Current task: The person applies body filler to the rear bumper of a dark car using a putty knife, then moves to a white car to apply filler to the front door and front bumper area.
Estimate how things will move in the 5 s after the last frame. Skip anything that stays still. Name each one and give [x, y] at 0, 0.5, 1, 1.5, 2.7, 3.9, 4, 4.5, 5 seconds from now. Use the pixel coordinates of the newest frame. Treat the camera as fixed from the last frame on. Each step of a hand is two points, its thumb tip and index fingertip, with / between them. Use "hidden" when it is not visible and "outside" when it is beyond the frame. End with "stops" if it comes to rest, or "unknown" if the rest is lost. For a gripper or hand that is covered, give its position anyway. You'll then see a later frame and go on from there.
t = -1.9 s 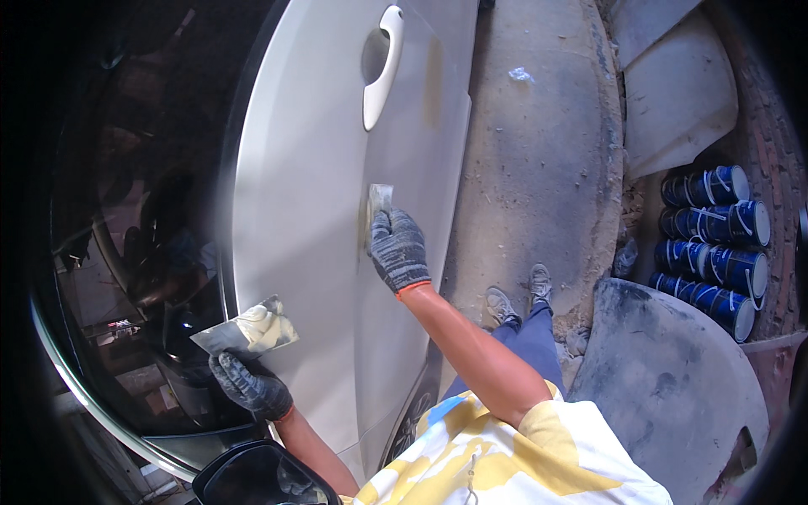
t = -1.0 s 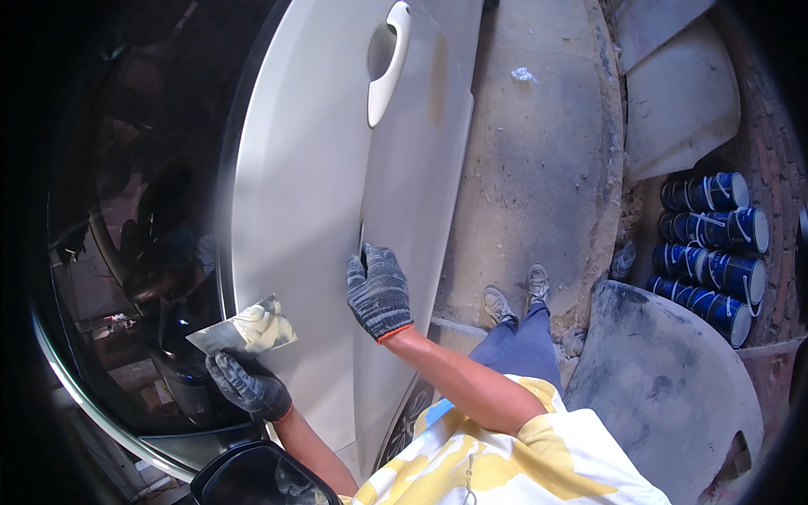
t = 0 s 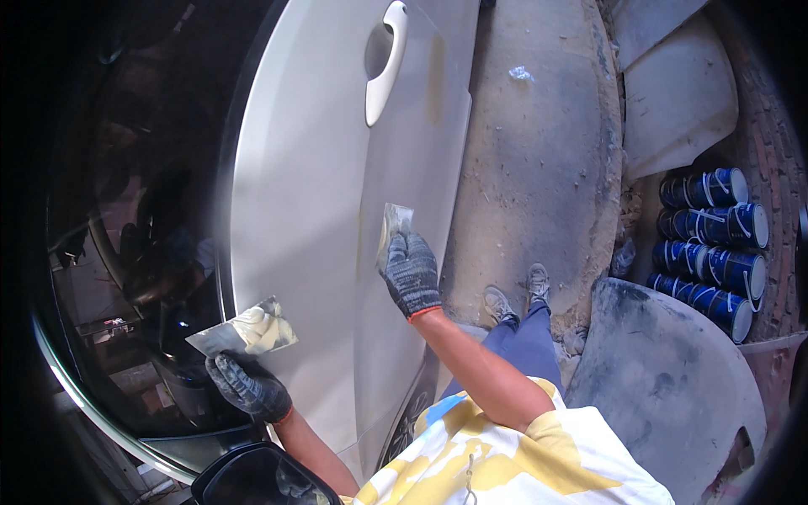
thin metal putty scraper: [395, 226] [374, 239] [395, 241] [366, 236] [382, 197] [385, 228] [382, 228] [398, 236] [382, 250]
right hand: [398, 236]/[398, 243] [372, 251]/[375, 250] [397, 251]/[399, 257] [369, 253]/[372, 247] [381, 211]/[384, 209] [384, 242]/[388, 244] [382, 243]/[385, 244] [402, 249]/[403, 254] [381, 264]/[385, 264]

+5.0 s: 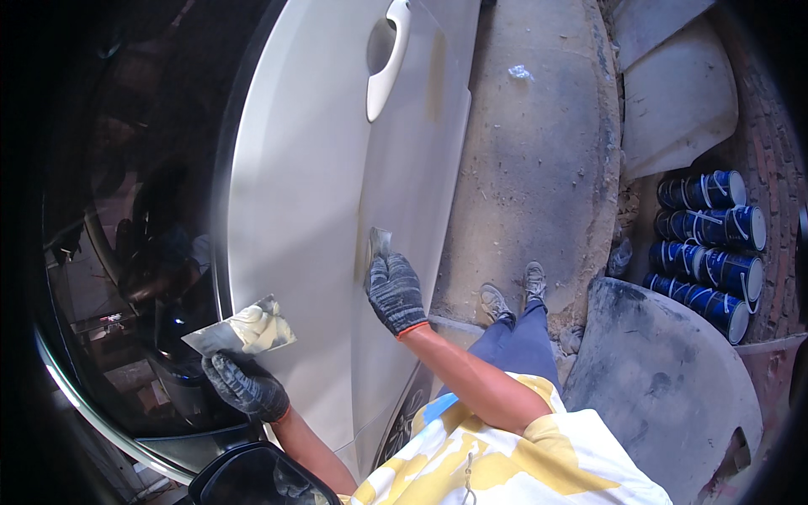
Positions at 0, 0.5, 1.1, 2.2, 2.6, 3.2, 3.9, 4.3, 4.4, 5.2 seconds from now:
metal plate with beige filler: [241, 330] [241, 328] [242, 330] [440, 383] [432, 455] [437, 474] [424, 485] outside outside outside
thin metal putty scraper: [379, 247] [361, 241] [376, 202] [447, 336] [458, 404] [430, 459] [394, 485] [377, 495] [379, 502] [398, 493]
left hand: [229, 355]/[214, 353] [228, 356]/[213, 352] [228, 355]/[215, 352] [419, 405]/[418, 400] [424, 481]/[423, 476] [458, 493]/[441, 496] outside/[422, 498] outside outside outside
right hand: [377, 261]/[382, 261] [358, 260]/[363, 251] [395, 221]/[390, 202] [469, 347]/[448, 335] [464, 405]/[452, 399] [441, 460]/[440, 453] [412, 481]/[398, 483] [395, 486]/[383, 502] [399, 494]/outside [390, 493]/[391, 490]

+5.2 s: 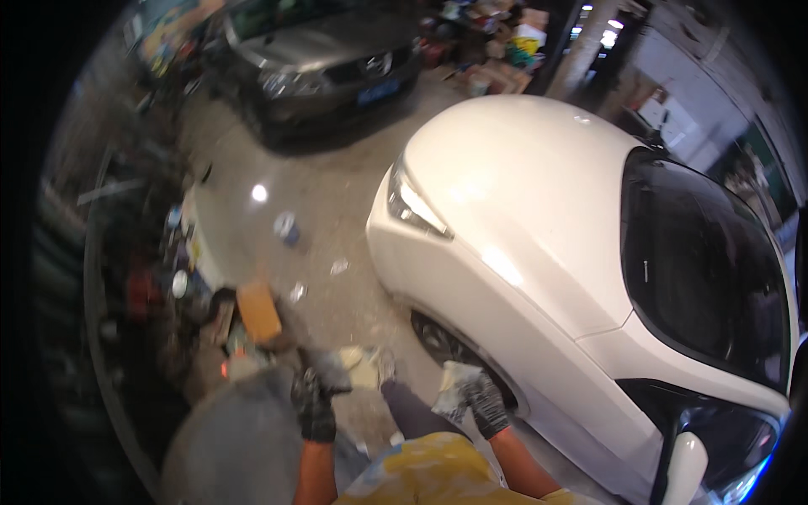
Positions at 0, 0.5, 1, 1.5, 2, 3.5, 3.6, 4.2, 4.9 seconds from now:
metal plate with beige filler: [340, 367] [273, 268] [335, 174] [363, 136] [410, 158] [443, 228] [445, 230] [445, 240] [446, 239]
thin metal putty scraper: [457, 388] [364, 260] [404, 284] [323, 331] [266, 286] [357, 204] [371, 205] [381, 210] [383, 214]
left hand: [311, 384]/[307, 369] [268, 282]/[256, 264] [322, 166]/[328, 157] [359, 114]/[372, 116] [414, 133]/[421, 139] [460, 210]/[457, 215] [459, 214]/[455, 217] [461, 222]/[455, 226] [461, 221]/[456, 225]
right hand: [467, 384]/[462, 380] [374, 261]/[374, 254] [409, 284]/[417, 281] [318, 339]/[327, 342] [259, 288]/[266, 296] [355, 207]/[356, 211] [368, 207]/[368, 210] [382, 203]/[378, 213] [381, 208]/[380, 213]

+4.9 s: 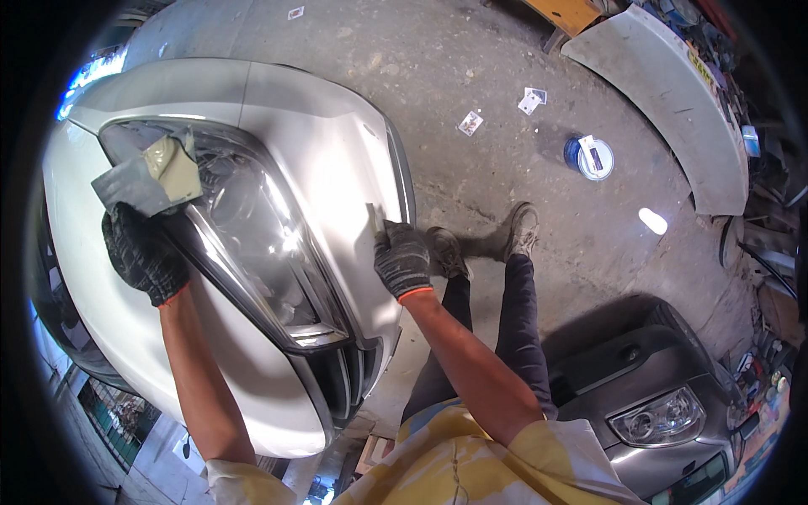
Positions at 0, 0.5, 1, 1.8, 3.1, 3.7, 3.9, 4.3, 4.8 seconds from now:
thin metal putty scraper: [376, 223] [386, 219] [360, 228] [386, 225] [371, 218] [408, 235] [390, 229] [372, 223] [422, 231]
right hand: [383, 234]/[385, 225] [396, 226]/[398, 225] [375, 241]/[374, 230] [392, 236]/[392, 233] [372, 233]/[373, 223] [412, 237]/[415, 239] [399, 236]/[400, 237] [378, 234]/[379, 224] [430, 229]/[432, 227]

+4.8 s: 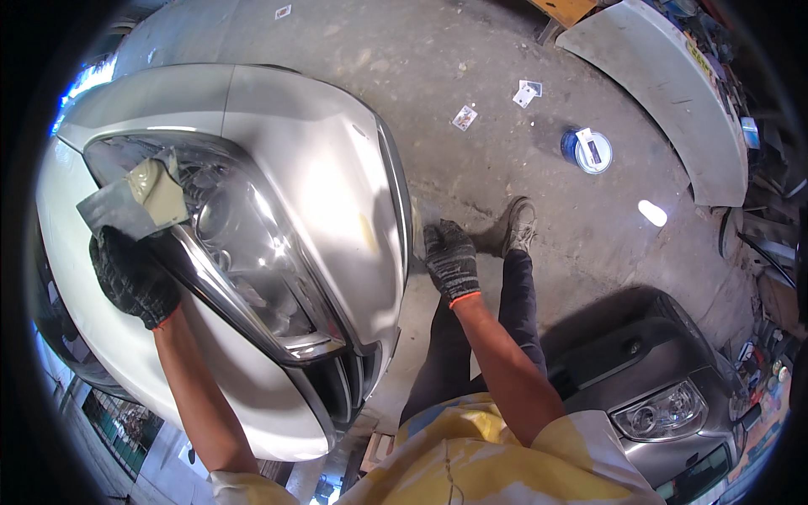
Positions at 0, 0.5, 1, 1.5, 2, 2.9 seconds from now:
metal plate with beige filler: [134, 202] [142, 199] [124, 169] [155, 172] [155, 155] [145, 129]
thin metal putty scraper: [419, 232] [437, 213] [438, 165] [212, 60] [171, 147] [441, 108]
left hand: [122, 239]/[108, 226] [132, 238]/[117, 224] [122, 202]/[104, 187] [145, 217]/[122, 193] [143, 193]/[131, 184] [118, 164]/[122, 160]
right hand: [427, 229]/[430, 228] [440, 213]/[442, 209] [443, 158]/[443, 163] [232, 58]/[211, 56] [189, 141]/[179, 136] [476, 117]/[448, 100]

